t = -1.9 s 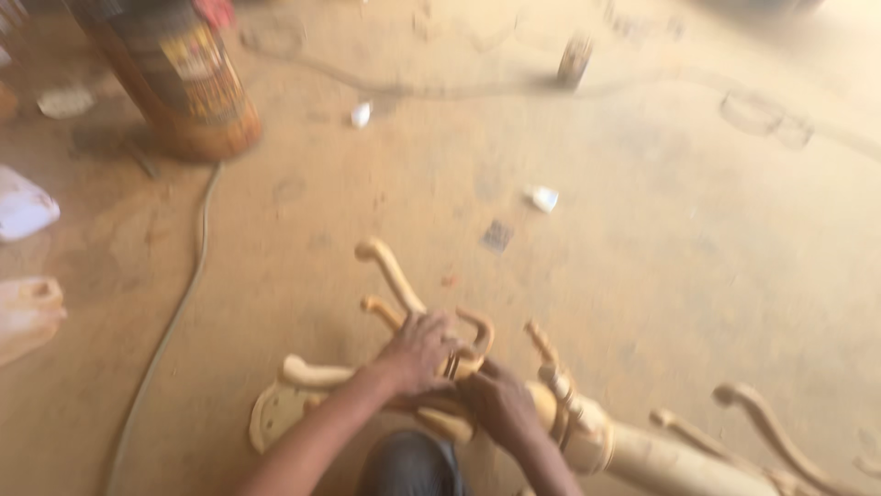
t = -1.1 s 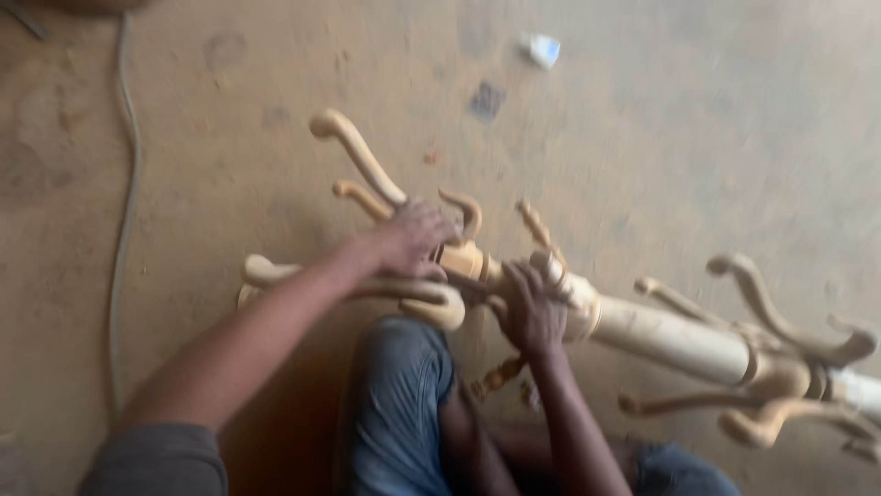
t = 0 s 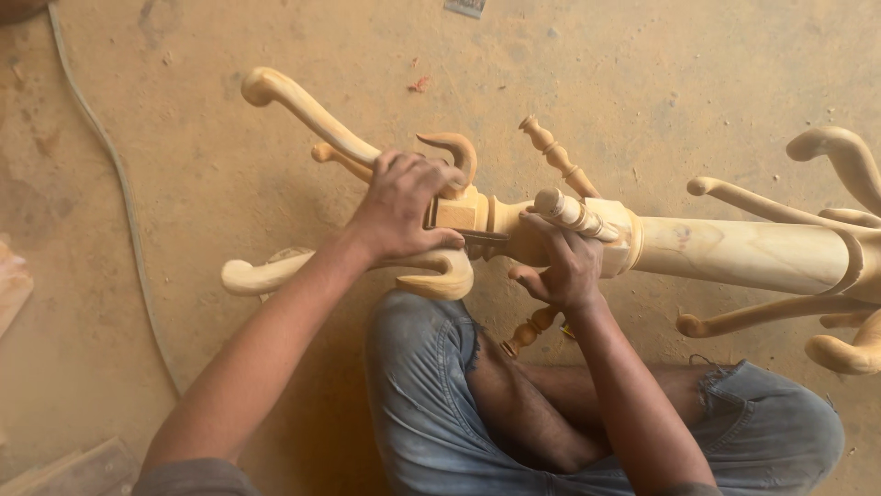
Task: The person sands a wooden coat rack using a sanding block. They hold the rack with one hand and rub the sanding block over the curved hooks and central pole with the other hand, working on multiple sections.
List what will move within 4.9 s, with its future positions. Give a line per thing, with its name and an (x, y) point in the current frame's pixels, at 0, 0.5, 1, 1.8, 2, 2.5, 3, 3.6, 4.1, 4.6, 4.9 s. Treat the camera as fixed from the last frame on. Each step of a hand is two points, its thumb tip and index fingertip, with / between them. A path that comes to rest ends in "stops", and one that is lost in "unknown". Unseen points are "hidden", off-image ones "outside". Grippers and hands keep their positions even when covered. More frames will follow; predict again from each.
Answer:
wooden coat rack: (650, 247) (650, 245) (658, 252) (656, 250) (653, 247) (652, 243) (653, 243) (652, 241) (651, 233) (661, 227) (664, 224)
folded sandpaper sanding block: (480, 238) (493, 236) (482, 244) (458, 245) (481, 241) (454, 239) (451, 238) (500, 235) (377, 204) (387, 198) (396, 205)
left hand: (463, 249)/(458, 173) (474, 249)/(474, 172) (455, 255)/(449, 169) (451, 257)/(459, 180) (460, 254)/(474, 174) (463, 259)/(490, 175) (464, 256)/(478, 168) (476, 241)/(473, 159) (368, 215)/(360, 206) (372, 214)/(360, 212) (375, 218)/(363, 216)
right hand: (505, 270)/(529, 215) (510, 271)/(538, 209) (492, 290)/(521, 223) (503, 300)/(520, 226) (512, 298)/(524, 224) (517, 296)/(528, 222) (511, 285)/(529, 217) (515, 277)/(529, 210) (521, 278)/(535, 217) (547, 274)/(560, 234) (540, 256)/(559, 229)

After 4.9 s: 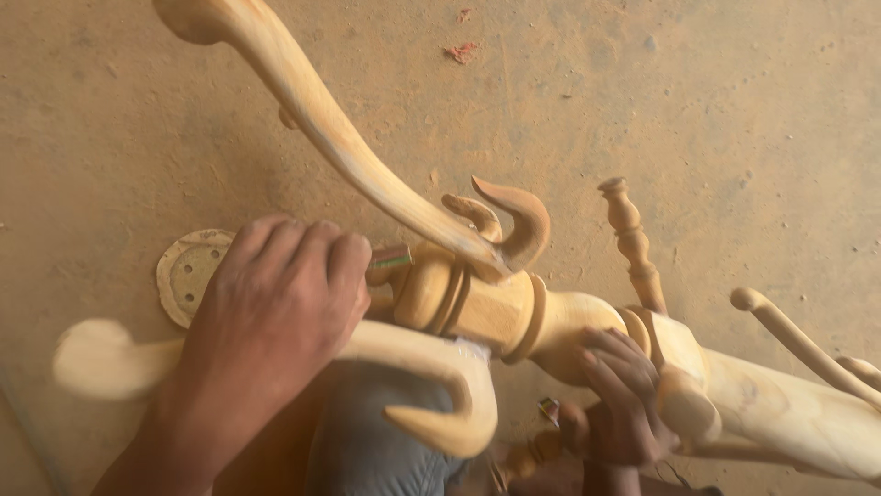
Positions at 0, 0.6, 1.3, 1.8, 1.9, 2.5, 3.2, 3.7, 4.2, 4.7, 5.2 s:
wooden coat rack: (719, 393) (707, 400) (717, 433) (684, 381) (683, 368) (693, 340) (697, 348) (700, 353) (700, 360) (696, 353) (700, 352)
folded sandpaper sanding block: (388, 259) (433, 402) (515, 454) (513, 440) (513, 438) (481, 422) (499, 356) (518, 286) (473, 266) (478, 272) (485, 268)
left hand: (353, 269)/(337, 265) (460, 422)/(463, 401) outside/(525, 448) (447, 371)/(426, 273) (451, 349)/(424, 259) (480, 274)/(459, 198) (461, 255)/(471, 211) (456, 252)/(486, 198) (462, 265)/(495, 214) (451, 248)/(488, 207) (462, 231)/(454, 233)
right hand: (562, 391)/(588, 349) (544, 335)/(555, 302) (508, 451)/(526, 425) (517, 473)/(490, 436) (517, 473)/(491, 436) (484, 444)/(471, 427) (453, 448)/(457, 428) (504, 311)/(525, 278) (472, 296)/(482, 260) (464, 298)/(486, 256) (482, 300)/(503, 241)

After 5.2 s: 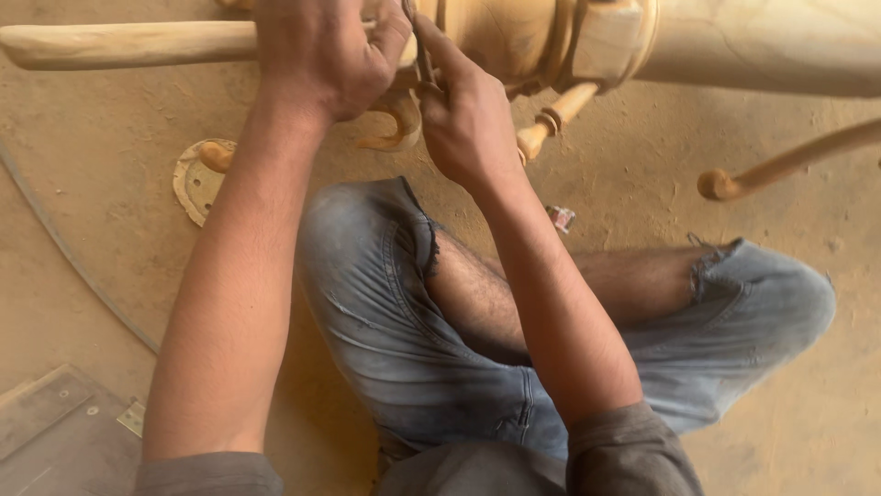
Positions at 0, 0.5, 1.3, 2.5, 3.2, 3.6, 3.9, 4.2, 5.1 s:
wooden coat rack: (663, 39) (662, 42) (649, 48) (650, 41) (646, 46) (649, 42) (655, 44) (657, 38) (667, 26)
folded sandpaper sanding block: (420, 48) (413, 90) (395, 115) (377, 56) (389, 92) (380, 137) (406, 106) (377, 63) (377, 66)
left hand: (376, 5)/(371, 15) outside/(377, 14) (343, 28)/outside (339, 42)/outside (338, 52)/outside (331, 49)/outside (336, 41)/outside (342, 38)/outside (347, 33)/outside
right hand: (433, 88)/(425, 9) (404, 104)/(419, 61) (410, 145)/(423, 109) (396, 121)/(384, 84) (394, 132)/(381, 88) (395, 180)/(385, 150) (409, 153)/(417, 117) (398, 120)/(395, 76) (401, 103)/(379, 59)

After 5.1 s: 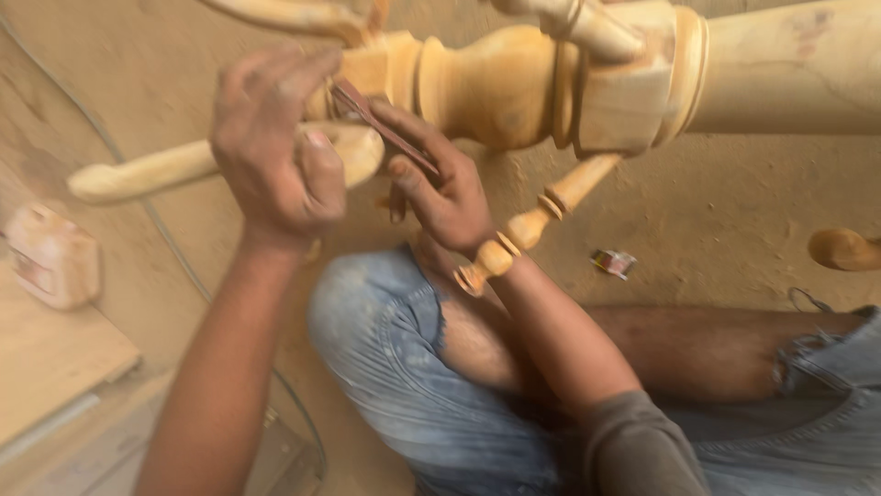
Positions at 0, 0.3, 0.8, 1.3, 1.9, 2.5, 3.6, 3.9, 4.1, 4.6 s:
wooden coat rack: (720, 76) (718, 73) (726, 64) (726, 62) (727, 67) (725, 71) (683, 74) (695, 80) (691, 78) (710, 75)
folded sandpaper sanding block: (381, 127) (383, 128) (400, 130) (400, 130) (441, 181) (426, 112) (405, 100) (408, 129) (412, 137) (425, 124)
left hand: (322, 126)/(328, 56) (326, 118)/(351, 65) (319, 129)/(252, 22) (318, 134)/(281, 39) (320, 114)/outside (338, 123)/(329, 29) (340, 126)/(353, 63) (334, 130)/(353, 64) (336, 129)/(355, 65) (331, 122)/(350, 65)
right hand: (406, 164)/(386, 115) (395, 152)/(376, 100) (413, 162)/(392, 116) (427, 146)/(410, 94) (419, 206)/(414, 206) (426, 158)/(444, 106) (415, 173)/(411, 131) (412, 176)/(412, 139) (420, 186)/(423, 146) (426, 180)/(440, 139)

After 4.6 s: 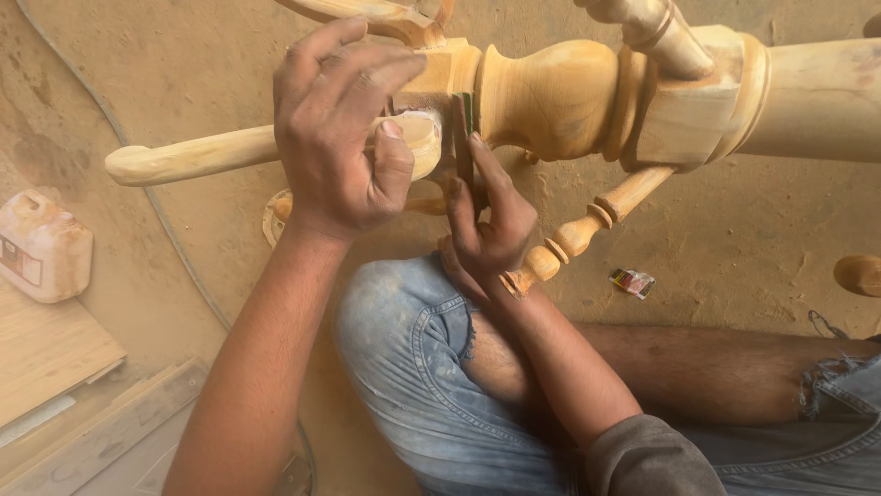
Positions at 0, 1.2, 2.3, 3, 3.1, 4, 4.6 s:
wooden coat rack: (776, 101) (780, 101) (786, 100) (799, 89) (797, 91) (784, 108) (788, 106)
folded sandpaper sanding block: (465, 132) (447, 158) (439, 133) (432, 121) (439, 164) (465, 123) (472, 107)
left hand: (388, 121)/(409, 67) (383, 122)/(397, 51) (377, 127)/(391, 46) (376, 115)/(376, 55) unknown
right hand: (459, 187)/(480, 147) (459, 202)/(466, 169) (451, 186)/(448, 130) (444, 201)/(446, 148) (442, 211)/(445, 162) (466, 163)/(468, 162) (479, 135)/(473, 96)

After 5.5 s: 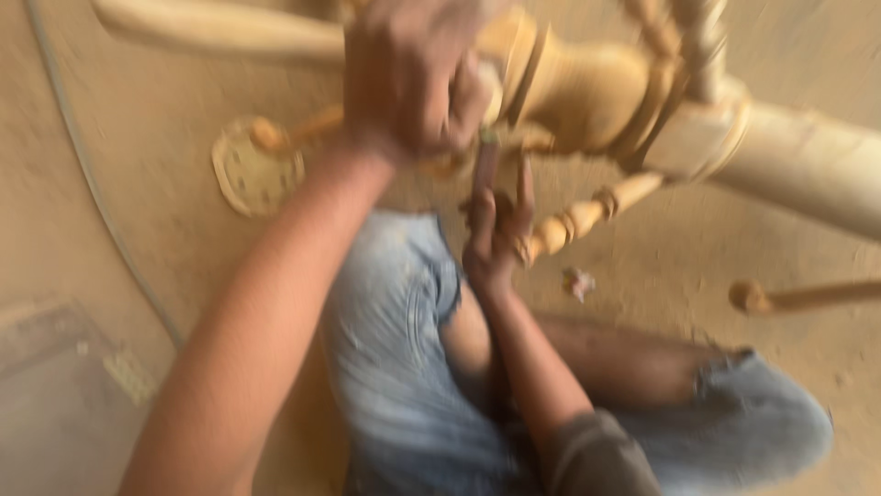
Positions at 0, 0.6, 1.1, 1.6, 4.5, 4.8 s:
wooden coat rack: (750, 149) (754, 154) (750, 150) (751, 151) (742, 174) (719, 200)
folded sandpaper sanding block: (483, 171) (458, 199) (488, 151) (500, 132) hidden (460, 194)
left hand: (448, 61)/outside (446, 70)/(493, 8) (454, 65)/(499, 3) (459, 67)/(502, 5) (459, 110)/(478, 68) (460, 117)/(483, 70)
right hand: (484, 191)/(520, 156) (465, 184)/(464, 176) (502, 122)/(526, 98) (504, 107)/(518, 86) (469, 159)/(484, 152) (454, 210)/(470, 187)

